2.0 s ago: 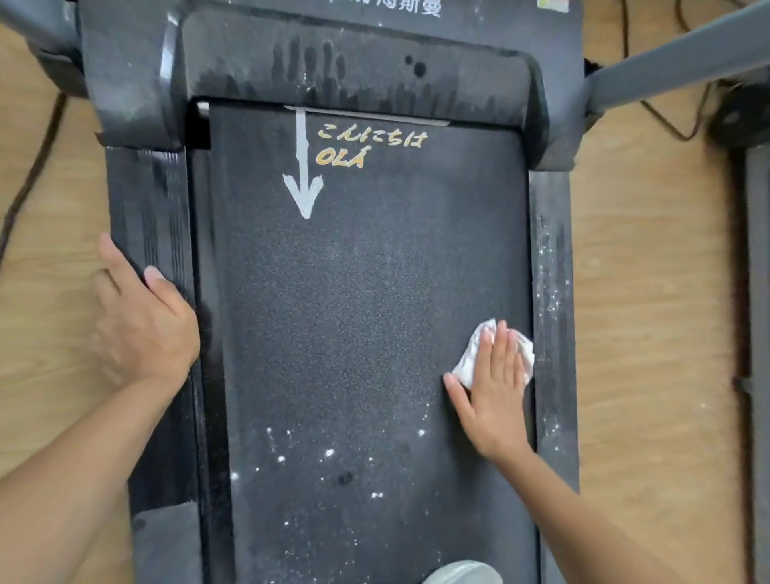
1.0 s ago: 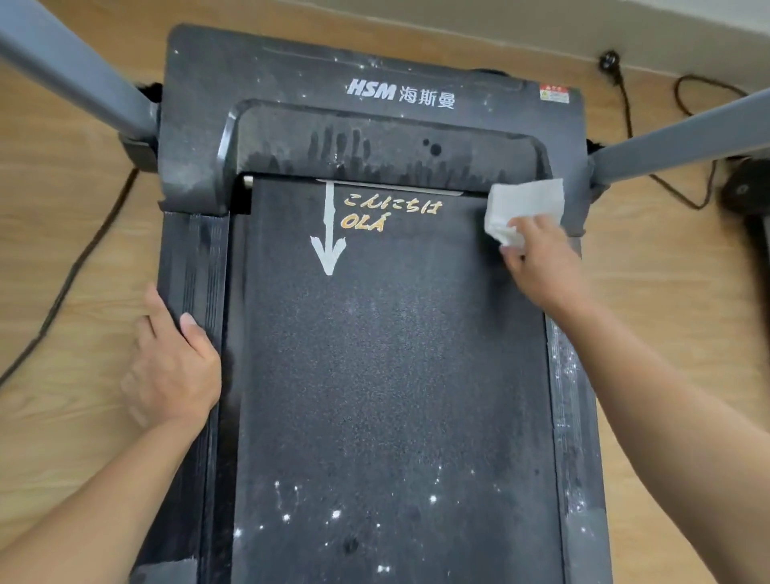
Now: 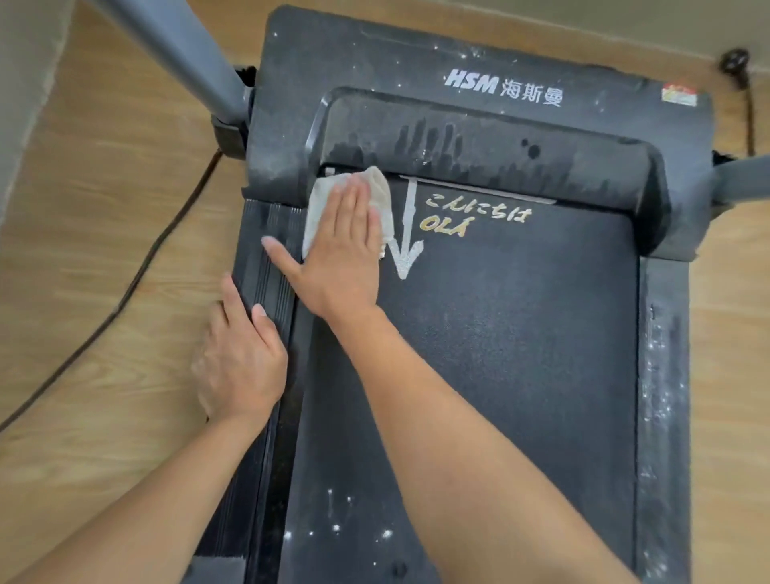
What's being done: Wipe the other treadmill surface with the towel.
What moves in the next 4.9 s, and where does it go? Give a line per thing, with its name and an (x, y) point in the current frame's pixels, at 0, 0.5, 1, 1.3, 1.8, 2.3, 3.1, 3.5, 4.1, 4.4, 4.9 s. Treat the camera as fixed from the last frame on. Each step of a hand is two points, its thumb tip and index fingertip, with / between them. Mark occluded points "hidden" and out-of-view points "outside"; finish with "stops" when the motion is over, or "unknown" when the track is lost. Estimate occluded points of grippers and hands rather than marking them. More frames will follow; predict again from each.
white towel: (348, 213) (604, 251) (342, 260) (500, 279) (490, 275) (485, 300) (409, 349) (549, 380) (597, 384) (445, 370) (514, 376)
left hand: (257, 311)/(224, 282) (257, 311)/(224, 282) (256, 310)/(225, 284) (257, 310)/(224, 285) (260, 309)/(226, 283) (226, 300)/(232, 305) (224, 295)/(229, 307) (229, 295)/(236, 312) (229, 293)/(230, 307) stops
right hand: (273, 238)/(349, 190) (562, 253)/(623, 238) (299, 302)/(324, 241) (460, 301)/(498, 251) (421, 270)/(497, 249) (443, 330)/(478, 275) (379, 391)/(404, 323) (479, 352)/(554, 347) (542, 386)/(598, 352) (368, 377)/(449, 343) (465, 398)/(508, 350)

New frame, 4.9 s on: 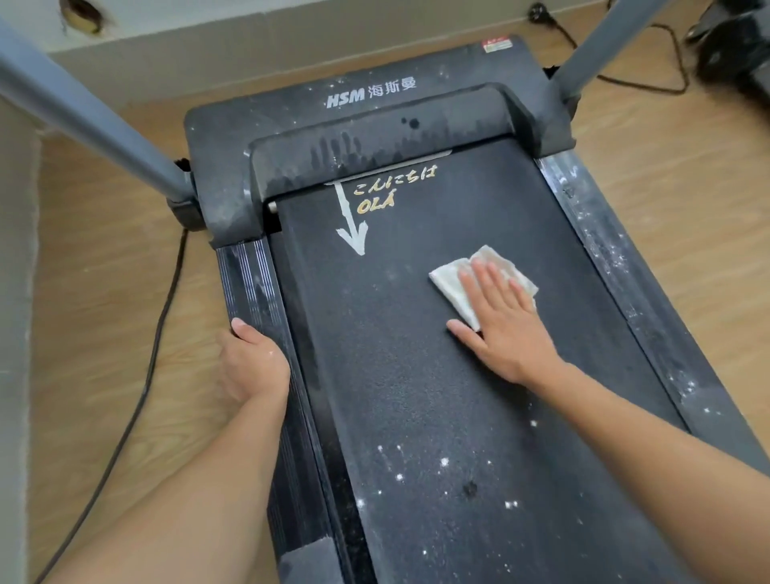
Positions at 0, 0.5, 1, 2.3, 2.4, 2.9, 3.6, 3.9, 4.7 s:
white towel: (482, 284) (367, 358) (587, 313) (563, 319) (559, 319) (559, 325) (579, 322) (578, 318) (572, 349)
left hand: (230, 321)/(236, 341) (230, 322)/(236, 341) (230, 321)/(235, 339) (234, 323)/(224, 340) (248, 327)/(215, 333) (530, 275)/(521, 276) (567, 310)/(564, 326) (557, 308)/(543, 321) (664, 258)/(652, 244)
right hand: (454, 320)/(470, 270) (321, 420)/(357, 345) (539, 332)/(583, 288) (562, 295)/(563, 290) (561, 289)/(557, 289) (595, 313)/(576, 299) (597, 308)/(588, 314) (600, 314)/(602, 311) (552, 379)/(535, 365)

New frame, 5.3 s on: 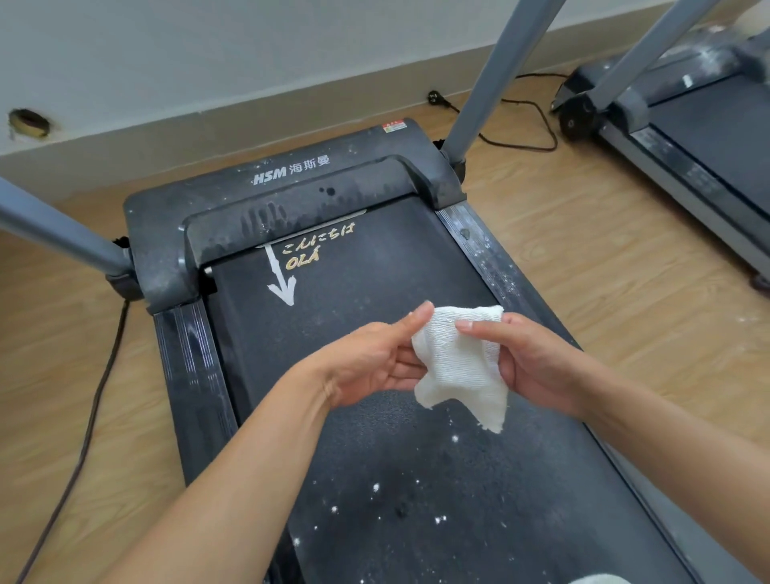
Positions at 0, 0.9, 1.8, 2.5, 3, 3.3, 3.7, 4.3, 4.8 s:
white towel: (461, 362) (434, 337) (431, 311) (399, 353) (292, 429) (330, 428) outside (315, 475) (319, 433)
left hand: (433, 312)/(451, 354) (412, 292)/(408, 306) (408, 270)/(403, 281) (384, 338)/(369, 320) (266, 431)/(246, 414) (232, 501)/(217, 469) (259, 544)/(232, 502) (257, 544)/(229, 503) (212, 554)/(181, 533)
right hand: (458, 328)/(432, 332) (472, 301)/(465, 307) (480, 277)/(474, 276) (423, 346)/(404, 355) (296, 417)/(284, 413) (313, 429)/(310, 411) outside (323, 529)/(319, 527) (256, 456)/(278, 396)

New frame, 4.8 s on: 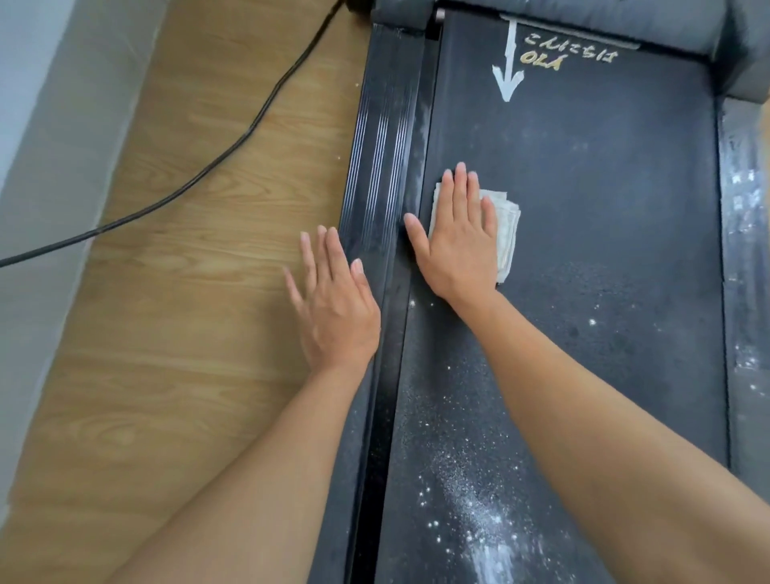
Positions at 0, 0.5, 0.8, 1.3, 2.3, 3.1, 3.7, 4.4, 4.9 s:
white towel: (476, 232) (469, 270) (443, 355) (476, 228) (524, 320) (572, 209) (619, 272) (662, 260) (653, 499)
left hand: (350, 261)/(324, 233) (320, 246)/(297, 243) (322, 248)/(298, 242) (344, 242)/(315, 233) (343, 241)/(315, 236) (344, 241)/(315, 239) (344, 242)/(315, 253) (349, 239)/(333, 262) (347, 241)/(332, 272)
right hand: (415, 213)/(454, 177) (423, 249)/(445, 212) (401, 355)/(417, 303) (432, 208)/(457, 170) (459, 294)/(499, 254) (511, 195)/(548, 156) (546, 275)/(576, 223) (600, 253)/(630, 208) (572, 528)/(596, 447)

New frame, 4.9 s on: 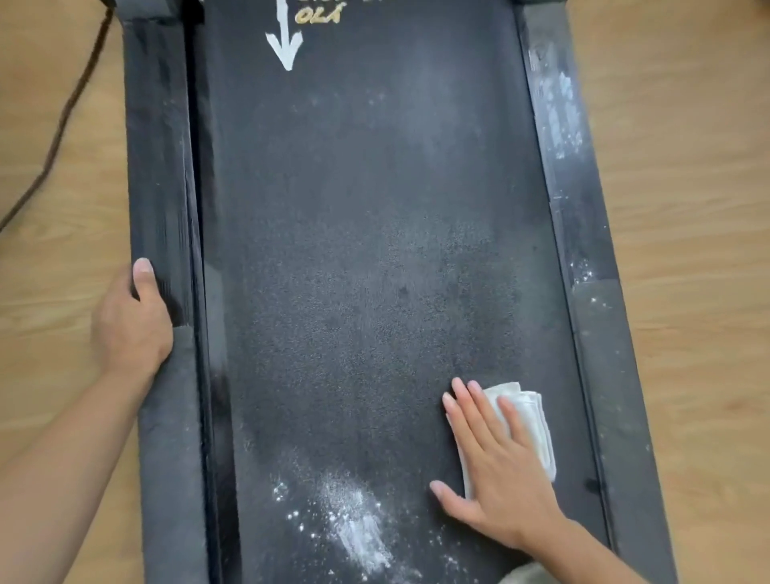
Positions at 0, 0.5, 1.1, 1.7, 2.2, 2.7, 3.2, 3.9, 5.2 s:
white towel: (509, 435) (521, 229) (513, 197) (519, 281) (505, 358) (510, 388) (517, 139) (497, 200) (283, 265)
left hand: (137, 263)/(155, 293) (139, 257)/(134, 260) (138, 258)/(142, 259) (140, 260)/(147, 265) (141, 259)/(147, 281) (140, 260)/(137, 291) (143, 257)/(142, 301) (143, 261)/(149, 289) (144, 262)/(151, 291)
right hand: (438, 482)/(454, 398) (448, 238)/(485, 181) (435, 203)/(472, 148) (448, 277)/(479, 225) (506, 330)/(501, 298) (502, 357)/(489, 341) (542, 184)/(526, 168) (413, 180)/(483, 154) (228, 313)/(242, 249)

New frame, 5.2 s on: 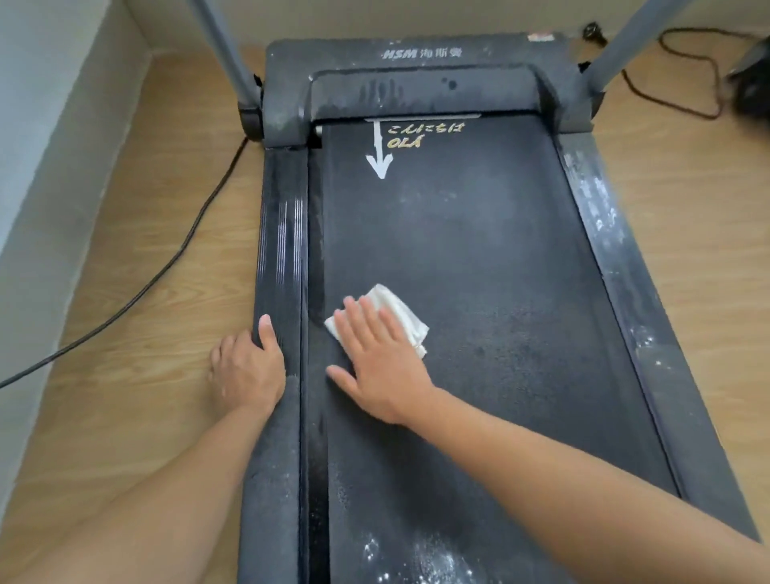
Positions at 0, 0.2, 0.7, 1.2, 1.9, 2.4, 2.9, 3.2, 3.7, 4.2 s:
white towel: (379, 324) (435, 328) (424, 308) (597, 333) (463, 354) (393, 364) (610, 381) (480, 396) (613, 418) (364, 443)
left hand: (263, 319)/(254, 346) (263, 317)/(253, 350) (259, 317)/(248, 344) (258, 318)/(244, 341) (260, 320)/(242, 342) (259, 322)/(248, 338) (261, 333)/(246, 353) (261, 335)/(253, 356) (253, 338)/(261, 370) (252, 339)/(247, 355)
right hand: (332, 364)/(345, 310) (400, 363)/(401, 313) (362, 328)/(393, 280) (550, 340)/(585, 301) (427, 404)/(429, 340) (331, 422)/(360, 349) (543, 385)/(576, 340) (402, 429)/(448, 363) (549, 432)/(576, 376) (319, 534)/(329, 438)

